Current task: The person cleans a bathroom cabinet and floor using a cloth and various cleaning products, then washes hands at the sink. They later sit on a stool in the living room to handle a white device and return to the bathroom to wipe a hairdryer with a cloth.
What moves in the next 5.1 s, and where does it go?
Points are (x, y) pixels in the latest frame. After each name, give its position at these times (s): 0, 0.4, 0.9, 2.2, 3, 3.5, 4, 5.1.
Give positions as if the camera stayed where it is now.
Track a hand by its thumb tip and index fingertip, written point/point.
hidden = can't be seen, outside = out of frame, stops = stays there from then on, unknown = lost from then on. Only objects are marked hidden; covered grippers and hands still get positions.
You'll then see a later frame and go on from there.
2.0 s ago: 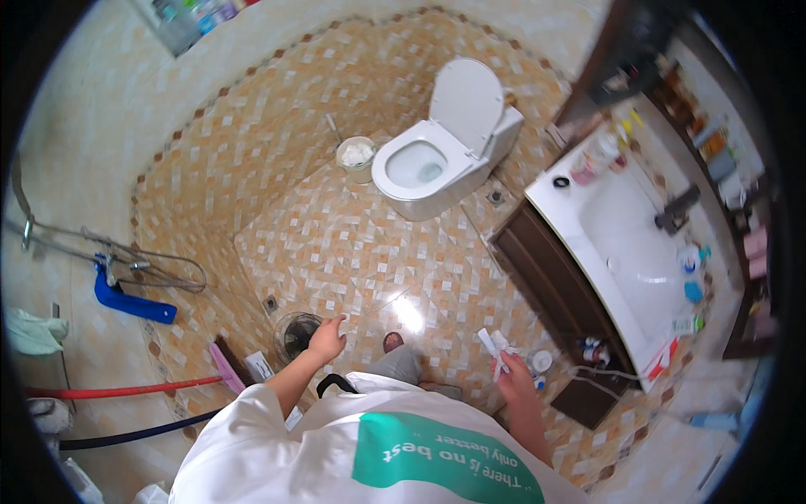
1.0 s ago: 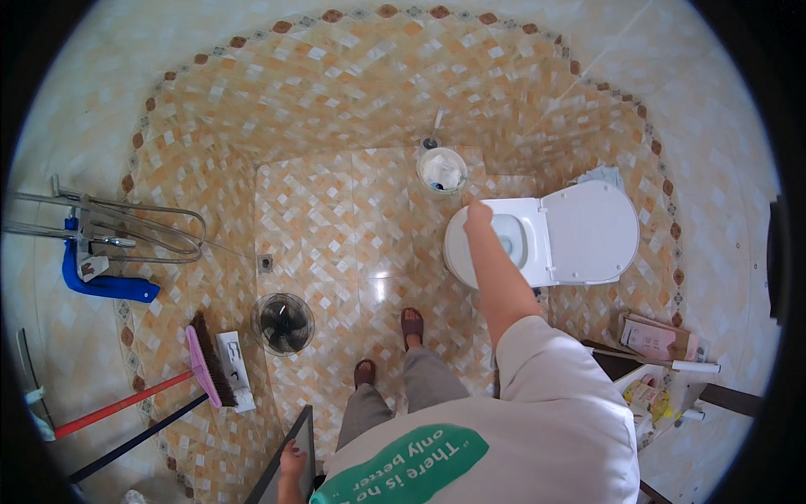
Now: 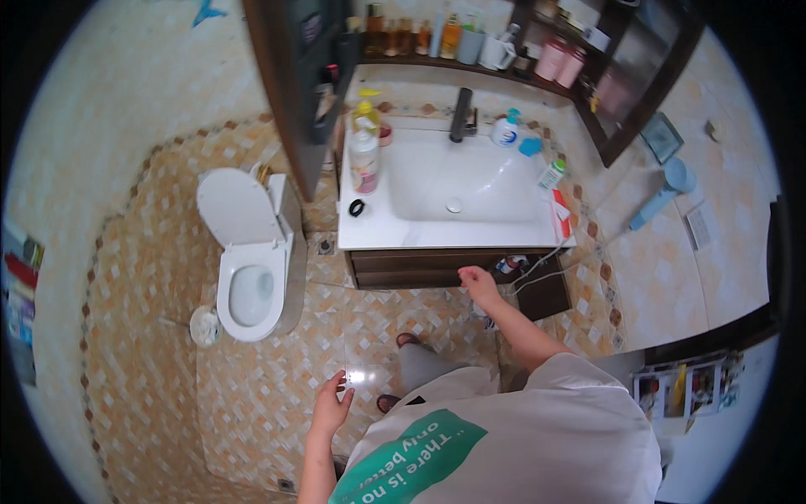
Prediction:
left hand: (352, 391)/(343, 372) (400, 290)/(398, 275) (443, 191)/(437, 193) (428, 176)/(434, 185) (428, 161)/(440, 170) (431, 161)/(441, 158) (433, 152)/(448, 148) (437, 159)/(453, 159)
right hand: (461, 273)/(459, 274) (503, 175)/(497, 190) (464, 128)/(465, 141) (426, 174)/(417, 184) (437, 183)/(427, 197) (444, 172)/(441, 167) (448, 178)/(444, 170) (420, 173)/(419, 180)

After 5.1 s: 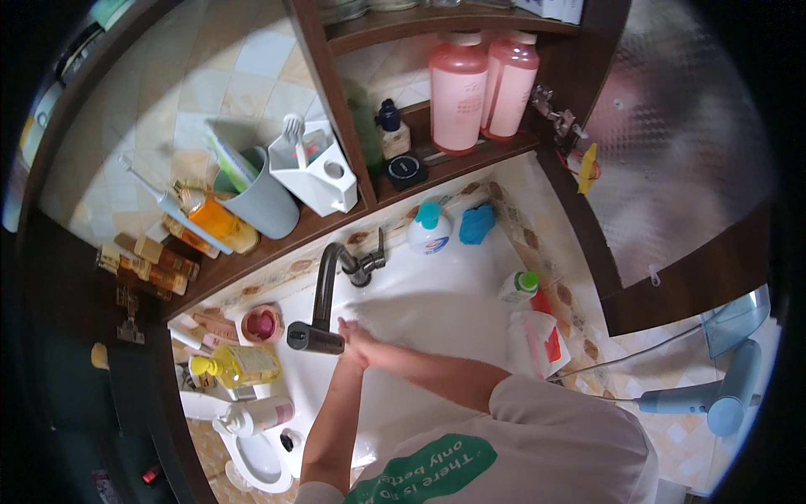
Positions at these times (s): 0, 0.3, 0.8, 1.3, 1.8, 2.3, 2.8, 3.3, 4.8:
left hand: (350, 318)/(368, 314) (345, 320)/(355, 312) (346, 333)/(348, 331) (366, 349)/(371, 339) (357, 349)/(360, 342) (349, 352)/(355, 343) (350, 311)/(361, 318) (359, 344)/(362, 337) (370, 376)/(370, 371)
right hand: (344, 318)/(348, 323) (352, 315)/(358, 312) (341, 337)/(346, 340) (341, 322)/(343, 325) (351, 331)/(346, 338) (345, 336)/(347, 341) (365, 293)/(364, 290) (375, 254)/(375, 230) (413, 372)/(406, 371)

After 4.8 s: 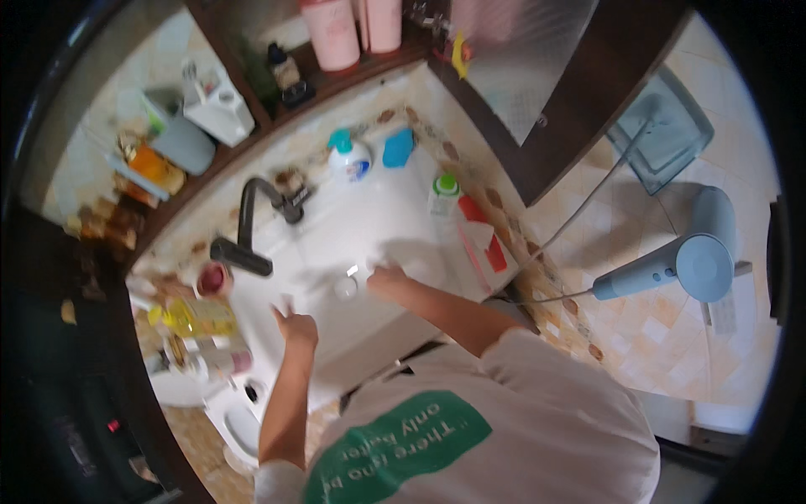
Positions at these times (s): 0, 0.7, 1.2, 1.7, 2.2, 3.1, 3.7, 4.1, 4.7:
left hand: (317, 310)/(318, 307) (312, 329)/(307, 311) (478, 376)/(476, 350) (643, 319)/(637, 291) (473, 423)/(483, 423) (538, 426)/(531, 401) (601, 377)/(588, 369) (629, 352)/(616, 341) (676, 351)/(670, 339)
right hand: (348, 292)/(342, 292) (401, 333)/(381, 326) (502, 440)/(503, 439) (528, 477)/(528, 473) (594, 456)/(589, 449) (542, 470)/(533, 467) (604, 433)/(594, 436) (641, 408)/(627, 419) (671, 400)/(660, 407)

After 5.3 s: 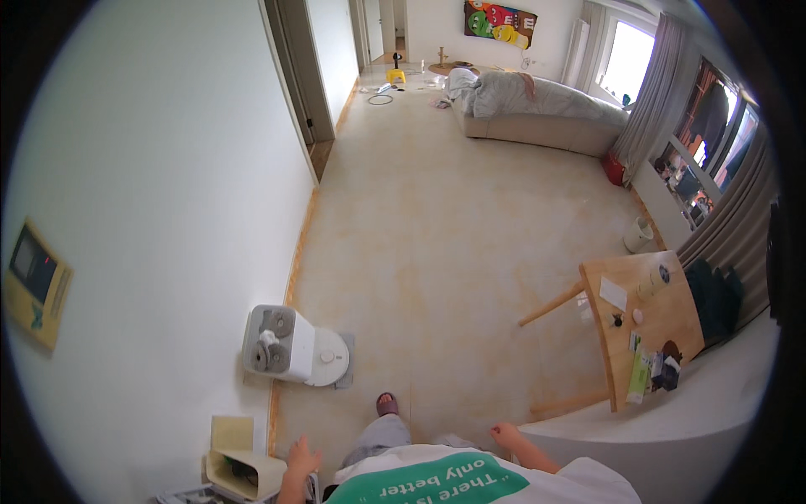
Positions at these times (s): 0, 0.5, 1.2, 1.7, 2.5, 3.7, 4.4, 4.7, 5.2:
left hand: (321, 449)/(303, 432) (360, 277)/(358, 261) (314, 214)/(311, 218) (369, 127)/(366, 124) (369, 94)/(367, 94) (379, 60)/(379, 61) (386, 58)/(385, 60) (396, 57)/(397, 59) (413, 66)/(412, 67)
right hand: (487, 433)/(490, 432) (476, 381)/(476, 391) (438, 180)/(438, 184) (451, 177)/(451, 181) (436, 118)/(437, 121) (430, 83)/(430, 84) (425, 54)/(425, 55) (423, 59)/(423, 61) (423, 80)/(424, 81)

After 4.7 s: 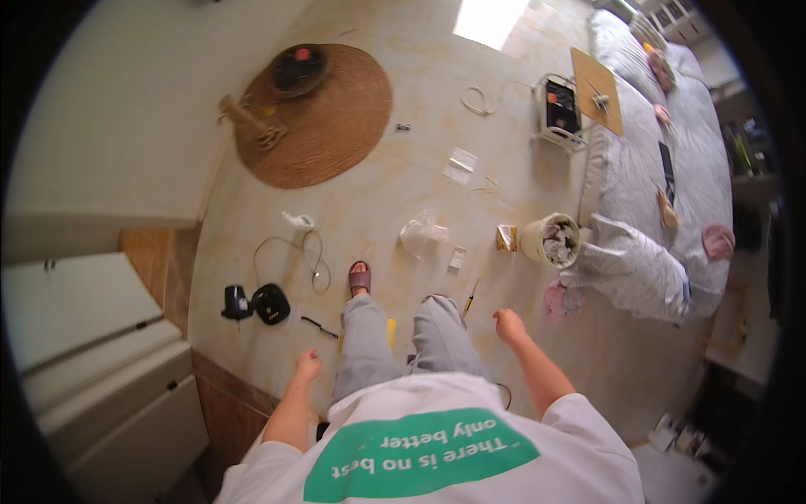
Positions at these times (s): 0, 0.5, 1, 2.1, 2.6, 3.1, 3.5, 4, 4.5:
white spray bottle: (300, 222) (300, 222) (295, 222) (384, 247) (400, 269) (399, 264) stops
white sponge block: (456, 258) (456, 258) (456, 258) (466, 249) (428, 252) stops
left hand: (319, 361)/(312, 349) (305, 264)/(290, 259) (286, 213)/(277, 220) (383, 249)/(390, 228) (407, 269)/(414, 263) (407, 259)/(411, 255) stops
right hand: (499, 322)/(492, 318) (459, 293)/(456, 287) (454, 274)/(445, 266) (478, 245)/(467, 230) (439, 245)/(425, 241) stops

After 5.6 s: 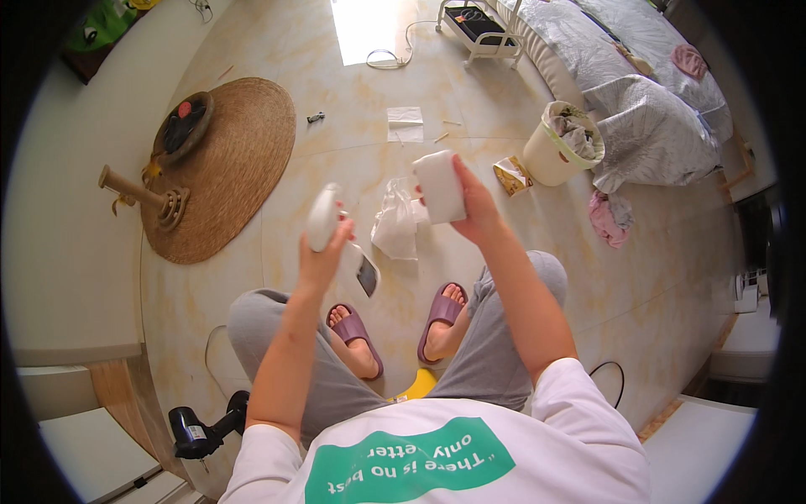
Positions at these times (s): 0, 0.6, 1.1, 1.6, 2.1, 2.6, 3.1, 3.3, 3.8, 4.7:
white spray bottle: (344, 246) (240, 290) (233, 284) (287, 199) hidden hidden hidden hidden hidden hidden
white sponge block: (440, 186) (471, 193) (422, 189) (564, 251) hidden hidden hidden hidden hidden hidden
left hand: (347, 223)/(342, 212) (228, 271)/(225, 282) (241, 276)/(237, 296) (291, 338)/(254, 314) (650, 198)/(585, 203) (724, 186)/(719, 179) (719, 210)/(711, 203) (711, 193)/(702, 189) (747, 216)/(744, 216) (743, 193)/(741, 191)
right hand: (456, 158)/(428, 166) (491, 159)/(456, 163) (441, 168)/(410, 176) (586, 239)/(551, 220) unknown

